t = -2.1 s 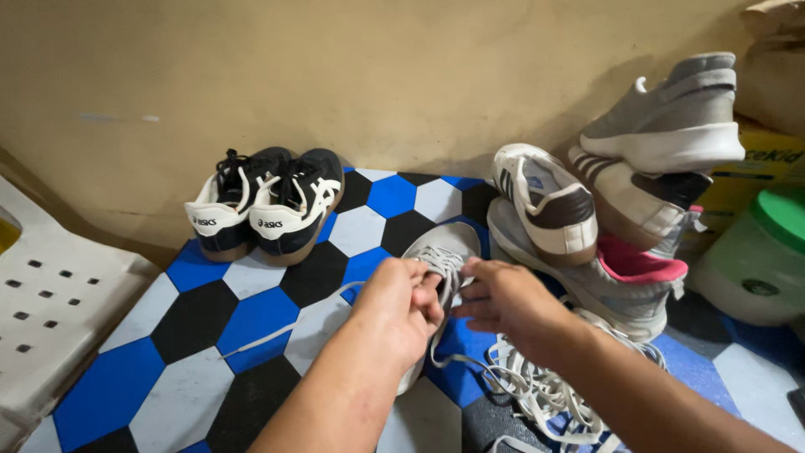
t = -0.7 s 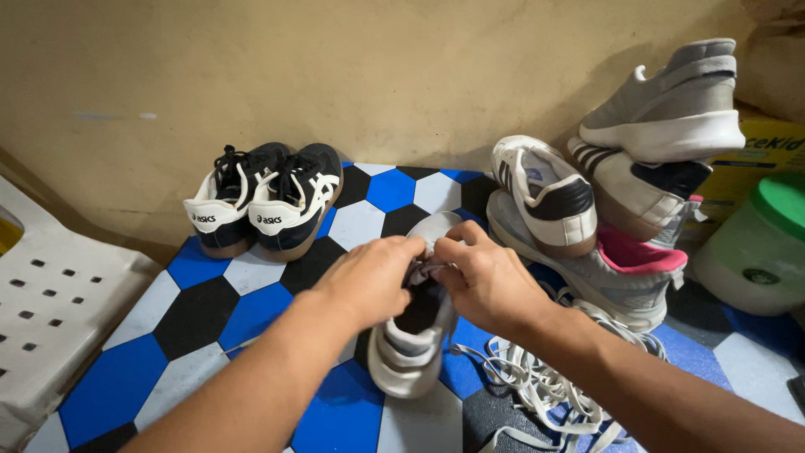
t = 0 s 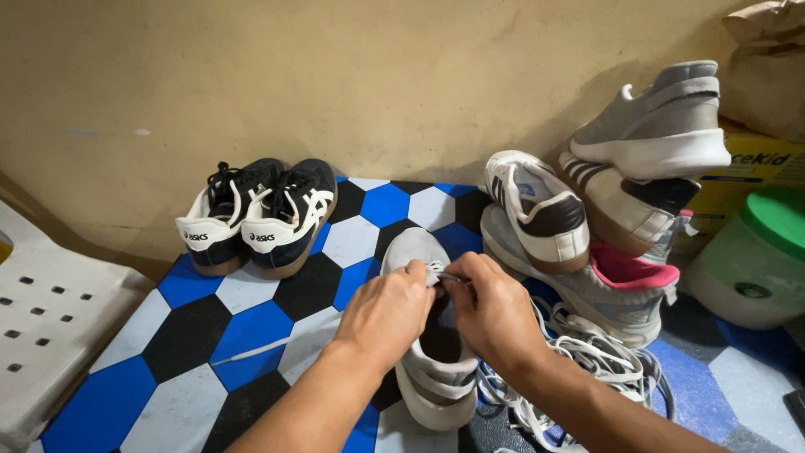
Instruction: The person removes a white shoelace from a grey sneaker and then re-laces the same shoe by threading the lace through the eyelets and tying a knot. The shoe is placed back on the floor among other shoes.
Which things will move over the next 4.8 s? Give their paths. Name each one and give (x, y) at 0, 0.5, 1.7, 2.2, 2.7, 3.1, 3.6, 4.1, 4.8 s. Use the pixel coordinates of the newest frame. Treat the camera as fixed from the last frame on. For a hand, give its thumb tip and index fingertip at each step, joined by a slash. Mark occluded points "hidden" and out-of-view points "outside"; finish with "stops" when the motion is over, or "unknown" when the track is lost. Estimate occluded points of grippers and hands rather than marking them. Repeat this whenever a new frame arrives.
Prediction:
white shoelace: (435, 272) (430, 271) (443, 276) (442, 285) (439, 289) (442, 286) (442, 280) (444, 254) (450, 260)
left hand: (432, 291)/(413, 285) (426, 322)/(421, 280) (434, 287)/(414, 286) (439, 315)/(414, 296) (336, 298)/(323, 313) (370, 311)/(361, 325) (413, 232)/(416, 246) (442, 192)/(444, 238) (441, 227)/(435, 247)
right hand: (454, 283)/(453, 273) (438, 299)/(442, 282) (458, 294)/(463, 282) (466, 313)/(480, 292) (562, 300)/(569, 307) (527, 311)/(535, 338) (467, 228)/(459, 244) (441, 204)/(439, 238) (456, 226)/(450, 221)

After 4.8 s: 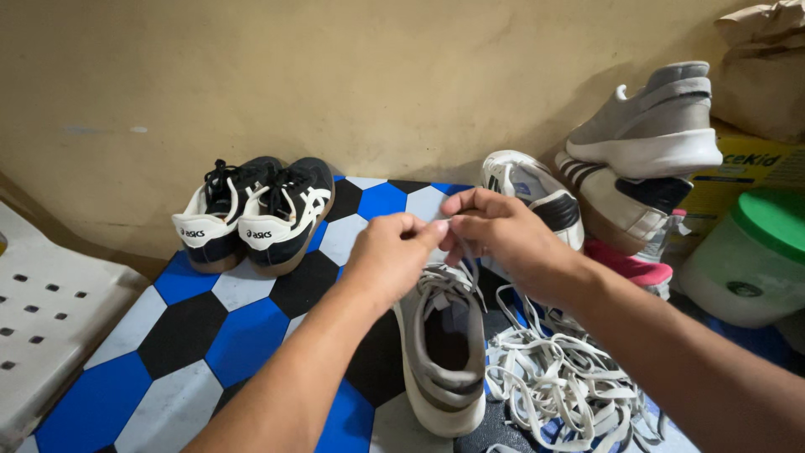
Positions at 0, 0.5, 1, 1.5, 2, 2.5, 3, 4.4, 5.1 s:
white shoelace: (448, 258) (438, 269) (443, 282) (441, 281) (440, 286) (432, 258) (438, 269) (437, 279) (440, 282)
left hand: (438, 225)/(433, 246) (433, 255)/(431, 277) (367, 268)/(345, 278) (411, 273)/(392, 298) (398, 270)/(398, 276) (429, 244)/(432, 235) (440, 254)/(429, 260) (389, 286)/(386, 298) (376, 297)/(372, 305)
right hand: (453, 225)/(448, 219) (446, 270)/(438, 260) (558, 274)/(564, 288) (481, 303)/(475, 285) (494, 271)/(483, 290) (445, 250)/(434, 250) (442, 278)/(425, 244) (508, 280)/(507, 289) (515, 294)/(518, 301)

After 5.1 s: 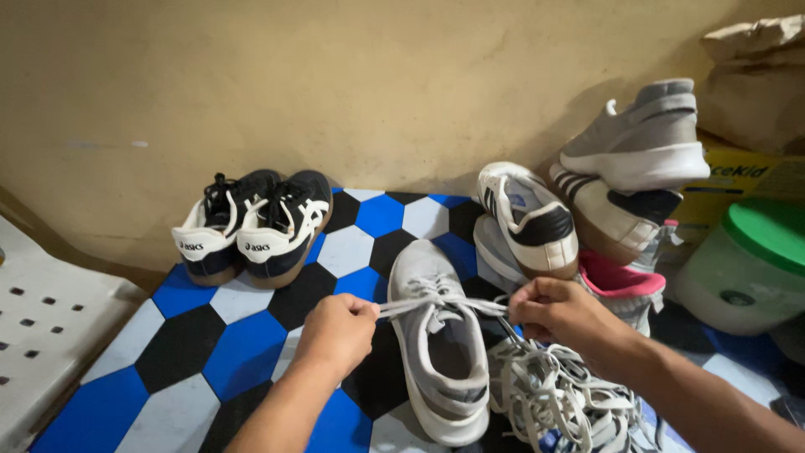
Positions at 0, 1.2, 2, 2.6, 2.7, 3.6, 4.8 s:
grey sneaker with white sole: (438, 340) (335, 238) (335, 228) (327, 220) (342, 227) stops
grey sneaker with white sole: (638, 140) (638, 140) (638, 140) (638, 140) (638, 140) (616, 138) (413, 304)
white shoelace: (436, 298) (352, 203) stops
left hand: (374, 309)/(369, 317) (344, 351)/(349, 354) (354, 292)/(350, 268) (374, 312)/(361, 288) (383, 342)/(364, 308) (413, 320)/(399, 309) (418, 287)/(393, 280)
right hand: (512, 305)/(516, 311) (386, 225)/(397, 252) (442, 340)/(433, 310) (443, 341)/(434, 311) (443, 340)/(435, 311) (608, 112)/(658, 58) (418, 344)/(416, 333)

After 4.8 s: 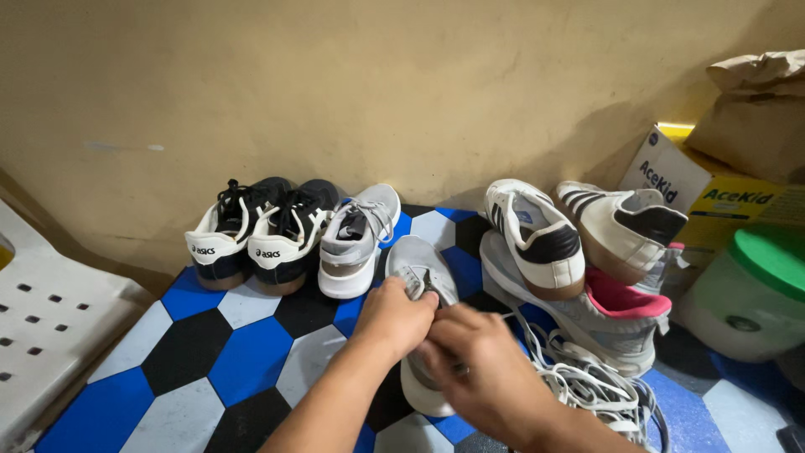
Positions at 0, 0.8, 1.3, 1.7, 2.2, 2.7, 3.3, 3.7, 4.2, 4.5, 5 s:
grey sneaker with white sole: (424, 317) (421, 367) (428, 384) stops
white shoelace: hidden hidden (517, 284) (518, 263) (526, 260) (546, 227) (508, 231) (474, 221) (477, 260) (466, 250) (459, 262)
tangled bunch of white shoelaces: (589, 390) (560, 414) (575, 399) (573, 400) (570, 398) (553, 395) stops
left hand: (428, 300)/(402, 292) (388, 360)/(378, 321) (455, 294)/(450, 274) (493, 275)/(481, 224) (495, 260)/(481, 268) (451, 226)/(438, 256) (475, 227)/(470, 242) (369, 209)/(374, 227) (462, 252)/(456, 268) (415, 235)/(413, 254) (409, 226)/(397, 275)
right hand: (428, 357)/(426, 346) (544, 371)/(539, 348) (532, 295)/(522, 289) (548, 266)/(527, 264) (584, 271)/(565, 269) (658, 210)/(642, 208) (549, 227)/(531, 228) (625, 215)/(607, 210) (499, 251)/(486, 266) (517, 247)/(512, 271) (515, 266)/(505, 282)

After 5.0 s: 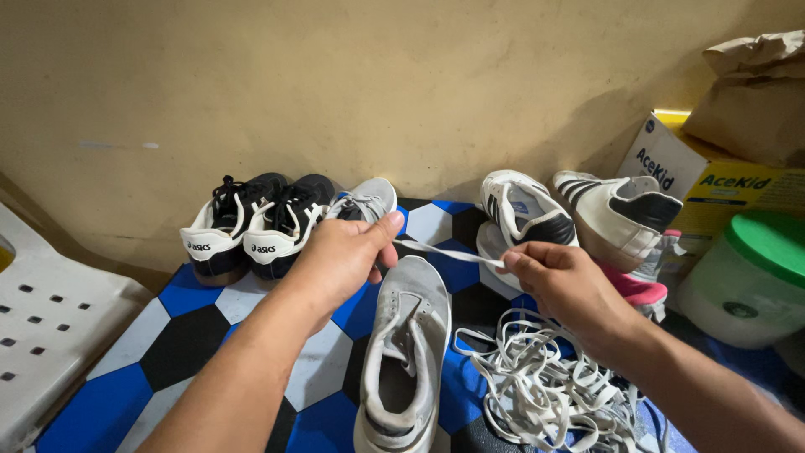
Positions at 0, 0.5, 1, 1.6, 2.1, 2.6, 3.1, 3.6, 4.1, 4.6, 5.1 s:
grey sneaker with white sole: (404, 356) (404, 356) (411, 347) (412, 344) (413, 347) (417, 354) (419, 353) (414, 357) (410, 359) (410, 359) (420, 355)
white shoelace: (453, 254) (455, 274) (448, 296) (439, 295) (440, 294) (441, 305) (434, 305) (428, 290) (431, 251) (461, 295) (447, 298)
left hand: (400, 219)/(389, 268) (456, 258)/(441, 288) (416, 300)/(409, 295) (428, 305)/(424, 300) (433, 305)/(429, 298) (429, 312)/(428, 308) (430, 310)/(413, 299) (397, 275)/(398, 275) (388, 252)/(392, 252) (440, 262)/(429, 251) (420, 304)/(412, 297)
right hand: (509, 258)/(500, 274) (459, 276)/(450, 282) (454, 299)/(454, 297) (453, 296)/(450, 297) (452, 297)/(448, 293) (447, 303)/(452, 301) (431, 296)/(447, 311) (442, 305)/(451, 307) (455, 272)/(450, 259) (475, 266)/(473, 263) (453, 287)/(456, 290)

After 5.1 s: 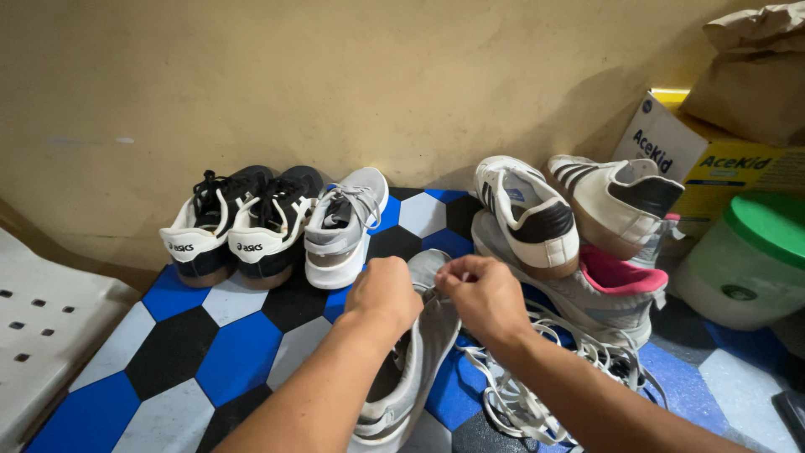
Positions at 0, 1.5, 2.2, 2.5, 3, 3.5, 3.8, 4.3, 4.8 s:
white shoelace: (435, 289) (413, 290) (396, 282) (340, 270) (365, 294) (392, 294) (355, 287) (420, 296) (419, 192)
left hand: (408, 296)/(400, 289) (400, 277)/(400, 277) (359, 259)/(352, 257) (229, 233)/(230, 237) (339, 271)/(336, 255) (380, 296)/(376, 288) (292, 285)/(291, 272) (398, 272)/(400, 256) (379, 223)/(380, 231)
right hand: (441, 277)/(444, 280) (422, 288)/(427, 289) (422, 308)/(429, 289) (430, 301)/(446, 275) (421, 300)/(436, 285) (424, 297)/(439, 289) (427, 296)/(438, 289) (447, 249)/(443, 258) (498, 147)/(482, 152)

